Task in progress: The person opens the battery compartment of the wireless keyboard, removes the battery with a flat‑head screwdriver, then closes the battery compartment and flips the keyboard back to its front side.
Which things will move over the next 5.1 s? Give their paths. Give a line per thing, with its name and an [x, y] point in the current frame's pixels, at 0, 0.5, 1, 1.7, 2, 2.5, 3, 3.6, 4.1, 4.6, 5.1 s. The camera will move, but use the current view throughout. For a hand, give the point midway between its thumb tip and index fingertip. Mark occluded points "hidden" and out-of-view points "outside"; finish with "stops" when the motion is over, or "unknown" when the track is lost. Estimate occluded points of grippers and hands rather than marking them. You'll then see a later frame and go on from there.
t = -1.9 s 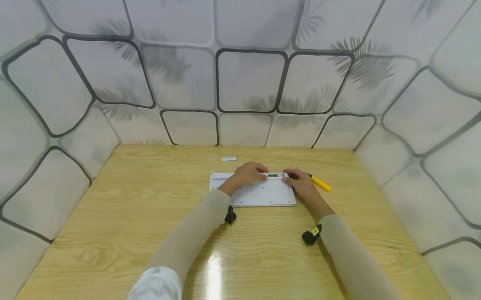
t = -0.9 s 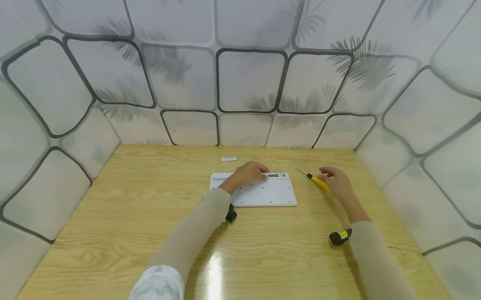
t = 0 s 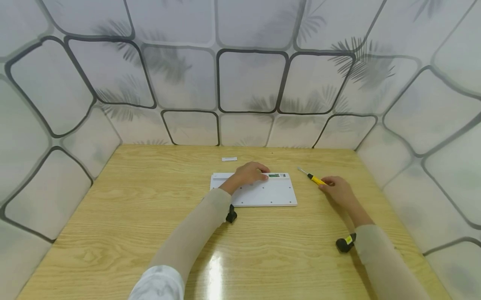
yellow-handled screwdriver: [315, 179] [314, 179] [315, 178] [314, 177] [313, 176] [314, 175] [312, 175] [306, 168] [298, 168] [293, 168] [291, 166]
right hand: [320, 182] [320, 181] [321, 178] [321, 177] [322, 175] [323, 171] [322, 166] [317, 159] [308, 156] [302, 155] [296, 153]

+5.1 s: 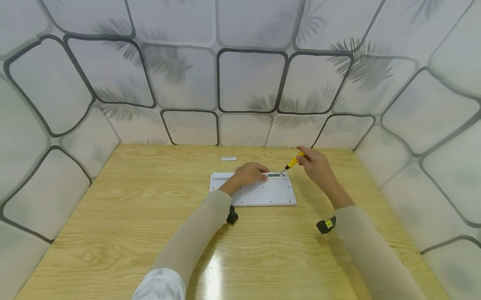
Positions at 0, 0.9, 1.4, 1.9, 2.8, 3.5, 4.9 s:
yellow-handled screwdriver: [292, 163] [292, 163] [290, 163] [284, 163] [295, 164] [300, 171] [302, 173]
right hand: [296, 153] [296, 154] [292, 154] [284, 153] [300, 154] [310, 163] [312, 167]

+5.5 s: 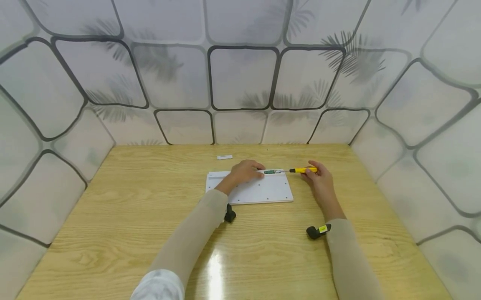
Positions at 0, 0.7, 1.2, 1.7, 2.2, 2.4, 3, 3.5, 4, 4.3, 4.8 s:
yellow-handled screwdriver: [299, 170] [298, 177] [300, 177] [319, 179] [320, 182] [320, 182] [319, 182] [317, 181] [312, 181] stops
right hand: [307, 165] [303, 177] [306, 179] [324, 183] [322, 188] [321, 188] [321, 187] [321, 185] [317, 178] [308, 173] [287, 170]

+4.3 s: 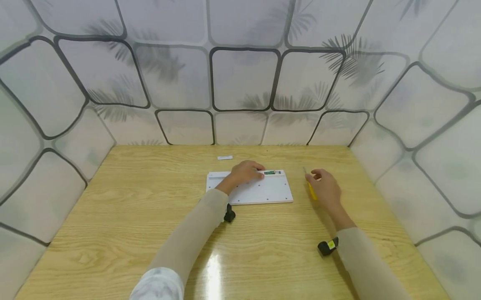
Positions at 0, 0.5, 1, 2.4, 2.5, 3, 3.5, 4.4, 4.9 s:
green battery: [270, 172] [270, 172] [270, 172] hidden hidden hidden hidden [264, 170] [258, 167]
left hand: [265, 171] [265, 171] [265, 171] [276, 170] [276, 171] [276, 170] [270, 167] [261, 169] [256, 166]
right hand: [308, 174] [287, 171] [279, 171] stops

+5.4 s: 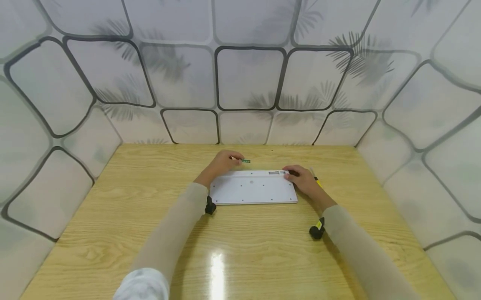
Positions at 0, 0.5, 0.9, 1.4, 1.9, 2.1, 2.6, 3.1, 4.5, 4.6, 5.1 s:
green battery: [245, 161] [231, 161] stops
white battery cover: [231, 157] [231, 157] [231, 157] [231, 157] [231, 157] [231, 157] [231, 157] [232, 157] [235, 154] [238, 154] [251, 160]
left hand: [243, 160] [231, 160] [228, 163] [228, 164] [229, 162] [229, 159] [229, 156] [230, 157] [234, 153] [236, 153] [250, 159]

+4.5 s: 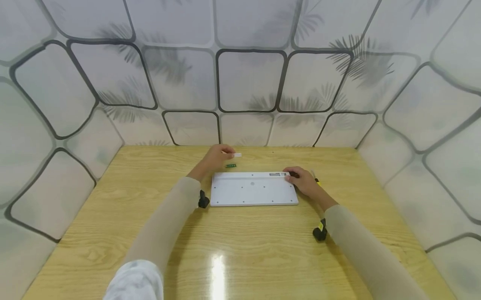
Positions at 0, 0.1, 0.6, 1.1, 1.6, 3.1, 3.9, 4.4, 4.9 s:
white battery cover: [236, 155] [238, 155] [252, 161] [267, 166] [277, 170] [280, 173] stops
left hand: [235, 154] [237, 155] [250, 160] [265, 166] [275, 169] [280, 171] stops

